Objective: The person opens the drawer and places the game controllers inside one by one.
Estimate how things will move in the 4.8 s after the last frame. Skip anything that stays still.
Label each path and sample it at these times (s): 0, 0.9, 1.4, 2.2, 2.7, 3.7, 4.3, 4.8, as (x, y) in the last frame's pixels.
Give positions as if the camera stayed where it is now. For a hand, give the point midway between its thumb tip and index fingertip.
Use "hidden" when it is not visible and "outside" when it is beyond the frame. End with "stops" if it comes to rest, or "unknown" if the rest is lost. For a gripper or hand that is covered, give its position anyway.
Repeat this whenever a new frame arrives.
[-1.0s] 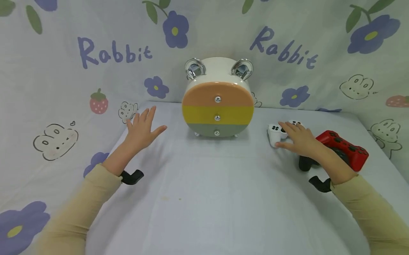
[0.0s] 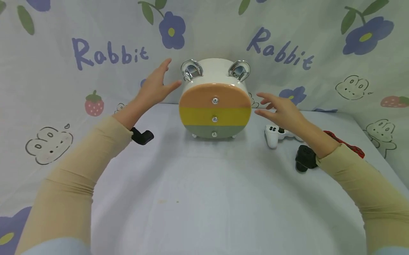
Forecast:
orange drawer with silver knob: (215, 97) (215, 97) (215, 97) (213, 96) (213, 98) (213, 107) (214, 113) (214, 119)
left hand: (168, 69) (193, 64) (193, 66) (193, 68) stops
right hand: (249, 103) (217, 99) (207, 99) (203, 102) (203, 104) (202, 118) (203, 125) (203, 132)

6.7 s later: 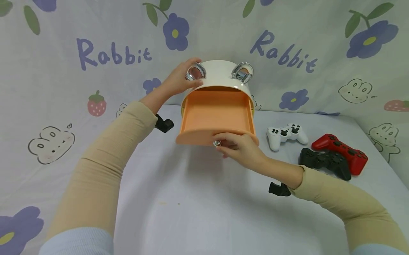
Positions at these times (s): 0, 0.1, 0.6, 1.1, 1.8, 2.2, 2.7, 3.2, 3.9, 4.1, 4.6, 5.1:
right hand: (208, 147) (209, 145) (231, 125) (253, 97) (283, 76) (289, 83) (287, 100) (284, 116) (282, 127) (281, 130) (278, 134) (275, 135)

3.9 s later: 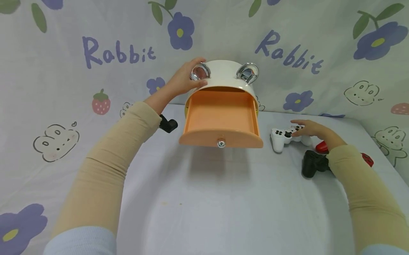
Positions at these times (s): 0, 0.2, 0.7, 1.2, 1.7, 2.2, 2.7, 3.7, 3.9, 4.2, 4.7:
white game controller: (289, 135) (289, 135) (288, 135) (285, 135) (285, 130) (289, 121) (293, 112) (287, 100) (284, 97) (274, 95) (250, 96)
right hand: (286, 128) (285, 131) (282, 136) (279, 137) (281, 131) (285, 122) (291, 113) (284, 101) (281, 98) (272, 96) (249, 97)

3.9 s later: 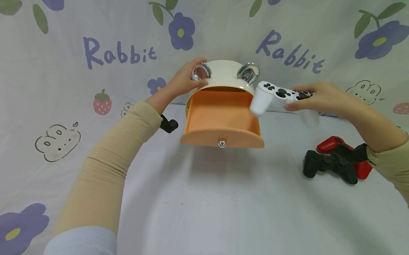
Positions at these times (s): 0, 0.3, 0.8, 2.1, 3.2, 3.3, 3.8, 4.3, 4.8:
white game controller: (285, 97) (275, 95) (251, 96) (221, 107) stops
right hand: (282, 98) (273, 95) (250, 97) (218, 109) (217, 107) (218, 106) (235, 102) (247, 108) (241, 131)

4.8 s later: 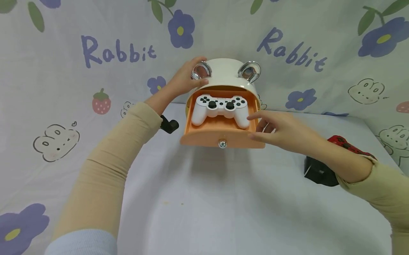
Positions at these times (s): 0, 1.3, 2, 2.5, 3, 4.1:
orange drawer with silver knob: (222, 131) (221, 130) (219, 117) (220, 108) (220, 101) (222, 97)
right hand: (242, 130) (212, 147) (209, 130) (211, 118) (211, 110) (213, 102)

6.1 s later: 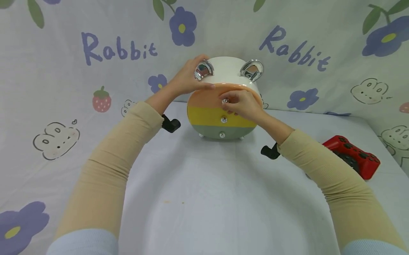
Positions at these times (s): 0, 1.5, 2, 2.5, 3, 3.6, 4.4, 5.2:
yellow drawer with silver knob: (223, 117) (223, 117) (223, 117) (223, 121) (224, 125) (224, 130) (224, 136) (224, 139)
right hand: (214, 102) (214, 120) (213, 120) (213, 125) (212, 132) (213, 141) (213, 153) (212, 158)

